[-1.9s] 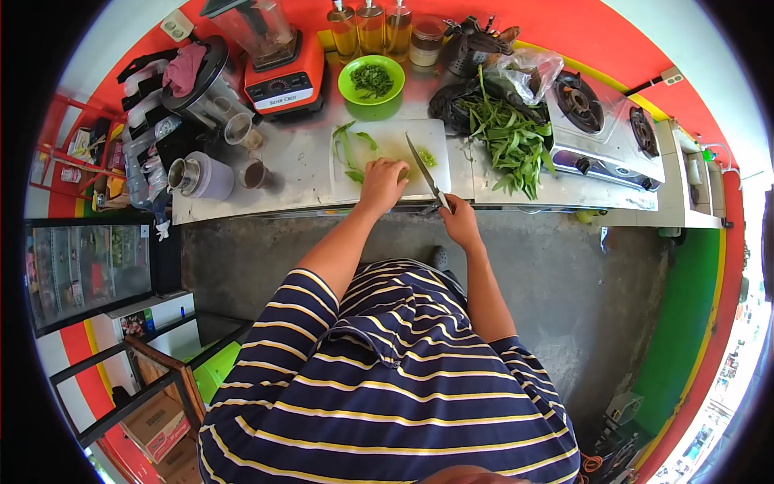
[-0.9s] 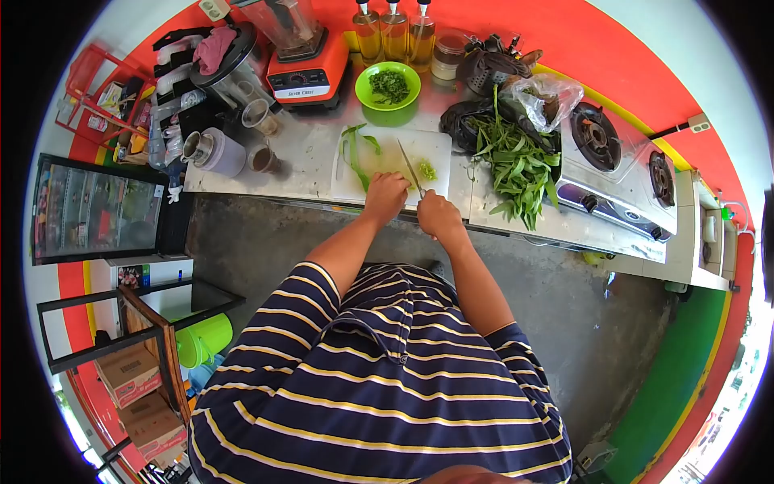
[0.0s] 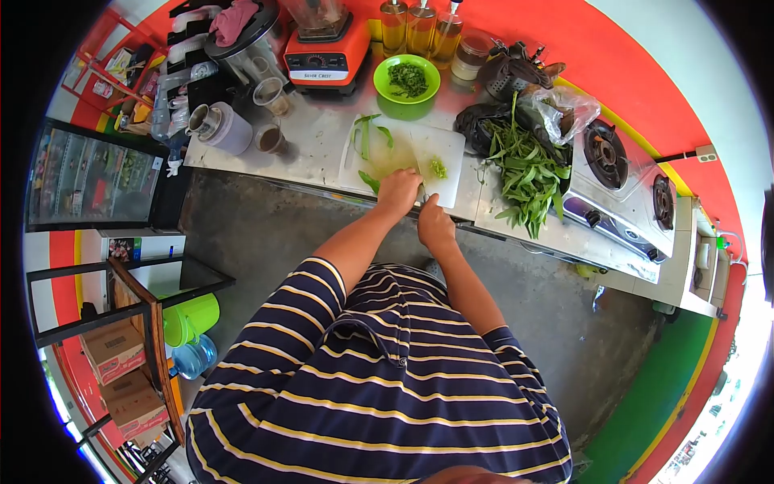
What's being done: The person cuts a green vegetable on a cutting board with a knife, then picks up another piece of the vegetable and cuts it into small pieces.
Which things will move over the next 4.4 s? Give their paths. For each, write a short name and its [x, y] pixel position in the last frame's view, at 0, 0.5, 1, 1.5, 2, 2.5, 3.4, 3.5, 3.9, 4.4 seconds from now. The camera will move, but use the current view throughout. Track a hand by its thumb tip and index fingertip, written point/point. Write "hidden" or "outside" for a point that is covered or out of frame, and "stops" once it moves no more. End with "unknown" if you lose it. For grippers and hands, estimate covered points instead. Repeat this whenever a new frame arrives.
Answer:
kitchen knife: [420, 171] [419, 169] [417, 171] [416, 167] [414, 168] [413, 170] [410, 169] [410, 165] [409, 164] [433, 161]
left hand: [413, 183]/[415, 184] [412, 181]/[415, 182] [411, 181]/[412, 182] [408, 183]/[410, 183] [407, 181]/[408, 180] [406, 180]/[406, 178] [405, 183]/[403, 180] [404, 182]/[403, 180] [405, 183]/[405, 180] [413, 172]/[415, 166]

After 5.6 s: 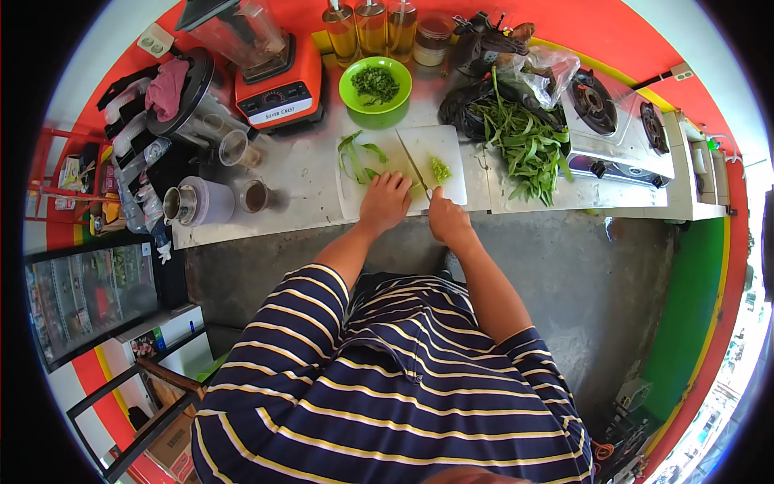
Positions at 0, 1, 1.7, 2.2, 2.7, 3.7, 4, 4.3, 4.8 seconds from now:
kitchen knife: [417, 171] [413, 177] [411, 178] [409, 174] [413, 181] [413, 179] [414, 183] [412, 179] [411, 186]
right hand: [438, 208]/[443, 194] [432, 221]/[437, 204] [433, 225]/[438, 206] [431, 218]/[436, 203] [437, 224]/[442, 207] [426, 211]/[434, 204] [434, 223]/[438, 209] [429, 217]/[435, 204] [430, 228]/[437, 216]

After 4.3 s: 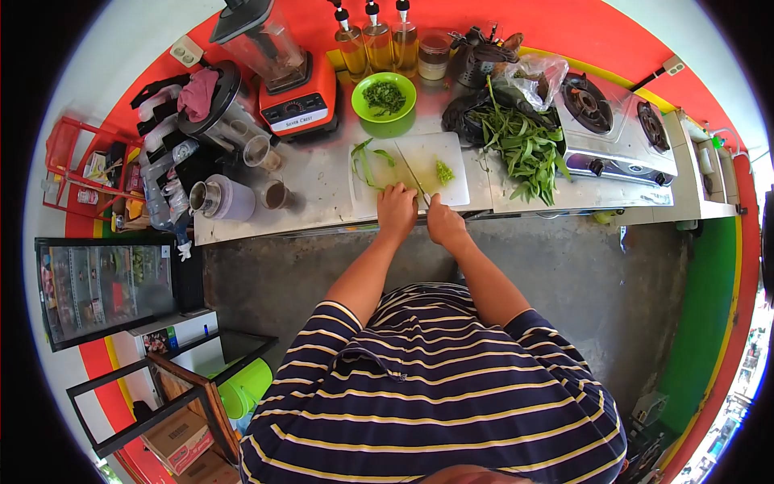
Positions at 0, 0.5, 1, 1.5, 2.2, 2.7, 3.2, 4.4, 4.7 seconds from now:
kitchen knife: [417, 180] [417, 187] [415, 189] [410, 185] [408, 186] [437, 177] [430, 177] [418, 179] [418, 182]
right hand: [433, 215]/[439, 203] [434, 225]/[442, 215] [433, 227]/[438, 211] [429, 221]/[436, 211] [423, 224]/[429, 215] [446, 214]/[455, 203] [440, 201]/[449, 198] [432, 217]/[437, 204] [432, 217]/[437, 206]

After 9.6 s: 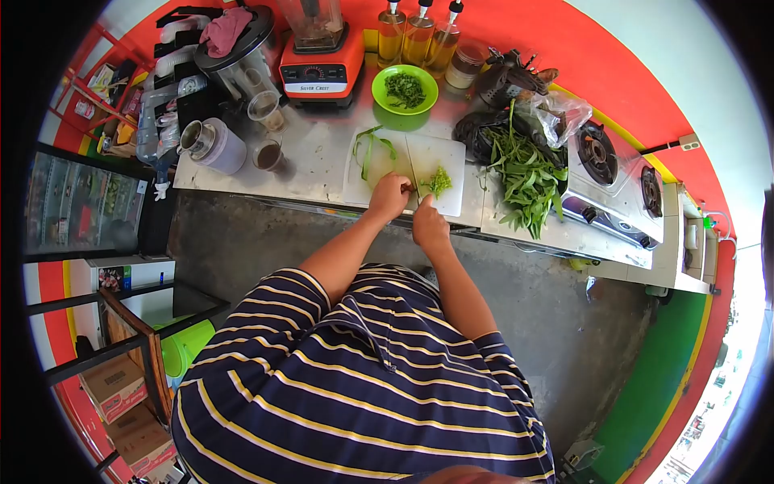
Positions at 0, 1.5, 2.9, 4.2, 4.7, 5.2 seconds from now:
kitchen knife: [414, 174] [410, 181] [438, 200] [466, 178] [418, 147] [429, 152]
short green vegetable leaf: [388, 146] [388, 146] [388, 146] [398, 148] [405, 183] [414, 188]
left hand: [407, 189]/[409, 186] [406, 189]/[405, 186] [347, 174]/[354, 163] [398, 150]/[398, 137] [400, 183]/[404, 174] [414, 179]/[416, 190]
right hand: [423, 214]/[430, 204] [414, 225]/[423, 210] [440, 235]/[449, 226] [465, 208]/[467, 207] [411, 183]/[414, 177] [417, 181]/[418, 185]

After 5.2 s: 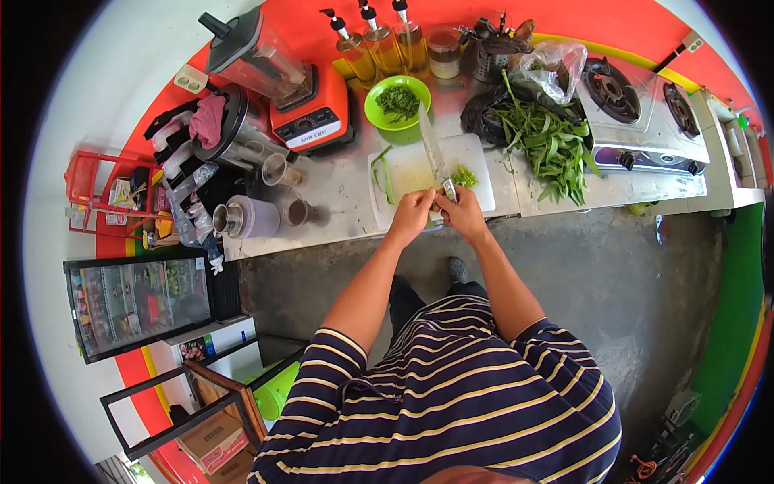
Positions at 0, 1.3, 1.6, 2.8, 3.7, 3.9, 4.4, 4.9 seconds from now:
kitchen knife: [438, 160] [457, 189] [450, 190] [441, 186] [438, 191] [437, 193] [438, 197] [435, 199]
left hand: [434, 191]/[440, 199] [435, 198]/[437, 195] [434, 200]/[437, 198] [429, 198]/[433, 197] [427, 202]/[429, 197] [425, 210]/[430, 204] stops
right hand: [436, 193]/[439, 196] [469, 215]/[478, 221] [462, 217]/[474, 217] [452, 215]/[463, 210] [447, 221]/[461, 217] [446, 224]/[459, 221] [449, 223]/[461, 217] [441, 224]/[453, 220]

